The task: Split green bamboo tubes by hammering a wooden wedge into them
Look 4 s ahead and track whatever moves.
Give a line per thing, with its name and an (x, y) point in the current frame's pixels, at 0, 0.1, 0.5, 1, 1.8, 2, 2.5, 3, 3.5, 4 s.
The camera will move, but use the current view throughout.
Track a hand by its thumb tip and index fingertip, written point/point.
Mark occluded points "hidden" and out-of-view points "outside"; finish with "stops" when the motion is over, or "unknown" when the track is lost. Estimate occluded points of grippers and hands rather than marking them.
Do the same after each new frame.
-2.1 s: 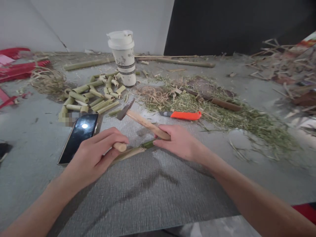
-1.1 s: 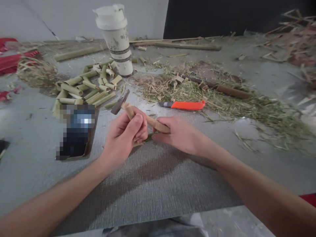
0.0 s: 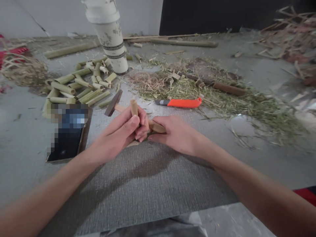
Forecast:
wooden-handled hammer: (121, 109) (150, 124) (147, 123) (147, 122) (150, 125) (149, 124) stops
wooden wedge tool with metal tip: (135, 115) (133, 112) (128, 111) (129, 113) (132, 115) (130, 114) (129, 114) stops
left hand: (141, 113)/(142, 125) (141, 113)/(141, 125) (138, 112)/(137, 121) (136, 115)/(137, 125) (141, 123)/(142, 125) (140, 122)/(139, 125) (140, 123)/(137, 125) (140, 125)/(139, 129) (137, 124)/(138, 129) (137, 125)/(137, 127)

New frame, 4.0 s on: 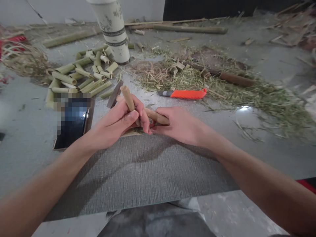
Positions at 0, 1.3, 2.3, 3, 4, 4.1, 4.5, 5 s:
wooden-handled hammer: (149, 113) (173, 74) hidden hidden (203, 120) hidden hidden hidden
wooden wedge tool with metal tip: (130, 103) (134, 108) (135, 109) (138, 111) (140, 113) (139, 113) (140, 110) (141, 110)
partly shaved green bamboo piece: (137, 131) (135, 134) (135, 138) (137, 137) (138, 139) (138, 139) (138, 136) (140, 136)
left hand: (140, 113)/(140, 116) (142, 115)/(143, 123) (141, 117)/(143, 124) (144, 121)/(143, 126) (145, 121)/(144, 126) (145, 121)/(143, 127) (146, 120)/(143, 125) (146, 119)/(145, 124)
right hand: (151, 129)/(162, 127) (198, 97)/(222, 118) unknown

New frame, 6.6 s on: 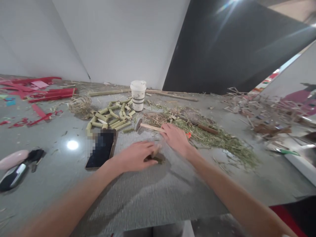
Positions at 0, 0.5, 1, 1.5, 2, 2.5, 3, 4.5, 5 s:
wooden-handled hammer: (156, 129) (158, 133) (161, 135) stops
wooden wedge tool with metal tip: (155, 159) (157, 155) (163, 154) (163, 156) (164, 156) (161, 146) (158, 143) stops
partly shaved green bamboo piece: (159, 157) (149, 138) (148, 138) (149, 140) (150, 141) (148, 139) (149, 139) (150, 138) (151, 136)
left hand: (156, 162)/(155, 157) (145, 144)/(147, 141) (147, 145)/(146, 145) (155, 144)/(154, 145) (159, 147)/(155, 143) (156, 145)/(154, 139) (151, 137)/(157, 139) (152, 135)/(156, 140) (153, 136)/(154, 141)
right hand: (162, 132)/(162, 132) (164, 130)/(165, 137) (157, 151)/(160, 158) (157, 157)/(161, 159) (159, 158)/(161, 160) (159, 150)/(161, 153) (158, 144)/(158, 151) (157, 143)/(163, 152) (156, 143)/(160, 151)

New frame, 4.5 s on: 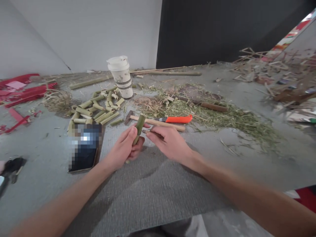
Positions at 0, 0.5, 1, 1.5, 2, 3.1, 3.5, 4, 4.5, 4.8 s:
partly shaved green bamboo piece: (138, 130) (139, 127) (138, 129) (145, 131) (146, 129) (147, 128) (147, 128) (147, 125) stops
left hand: (138, 125)/(147, 130) (140, 127)/(145, 131) (139, 126)/(145, 129) (148, 133)/(150, 134) (149, 131)/(148, 140) (149, 128)/(148, 136) (150, 128)/(148, 137) (149, 129)/(150, 135) (148, 129)/(147, 137) (148, 129)/(147, 137)
right hand: (147, 134)/(156, 144) (147, 134)/(153, 143) (148, 134)/(149, 139) (148, 136)/(149, 142) (147, 135)/(148, 141) stops

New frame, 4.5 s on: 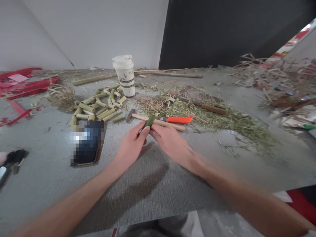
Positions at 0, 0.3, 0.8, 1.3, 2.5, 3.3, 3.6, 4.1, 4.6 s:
wooden wedge tool with metal tip: hidden hidden hidden hidden (167, 123) (171, 110) (162, 120) (161, 123) (160, 122)
partly shaved green bamboo piece: (149, 123) (148, 123) (148, 122) (133, 115) (148, 131) (151, 141) (151, 141) (151, 141) (143, 141)
left hand: (150, 127)/(149, 135) (150, 126)/(148, 135) (149, 125)/(146, 135) (138, 119)/(139, 123) (148, 135)/(145, 134) (148, 141)/(148, 141) (149, 141)/(148, 143) (148, 141)/(148, 144) (151, 135)/(156, 124)
right hand: (150, 130)/(150, 138) (148, 130)/(149, 137) (148, 129)/(148, 135) (153, 127)/(155, 131) (154, 124)/(156, 126) (157, 120)/(157, 121) (153, 129)/(153, 133) (152, 132)/(155, 138) (154, 134)/(154, 138)

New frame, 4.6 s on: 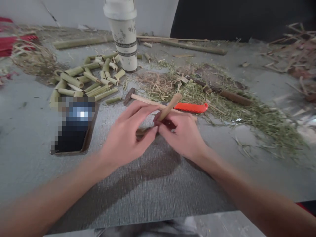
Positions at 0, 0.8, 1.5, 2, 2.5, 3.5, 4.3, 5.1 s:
wooden wedge tool with metal tip: (167, 109) (162, 109) (161, 110) (161, 110) (156, 110) stops
partly shaved green bamboo piece: (143, 132) (153, 132) (155, 131) (156, 131) (158, 131) stops
left hand: (154, 125)/(162, 111) (169, 115)/(177, 116) (165, 116)/(170, 122) (165, 114)/(165, 124) (164, 113)/(156, 124) stops
right hand: (159, 124)/(158, 129) (164, 124)/(170, 134) (159, 131)/(160, 132) (158, 132)/(161, 134) (156, 132)/(155, 135) (168, 112)/(168, 111) (167, 108)/(166, 111) (169, 106)/(168, 112)

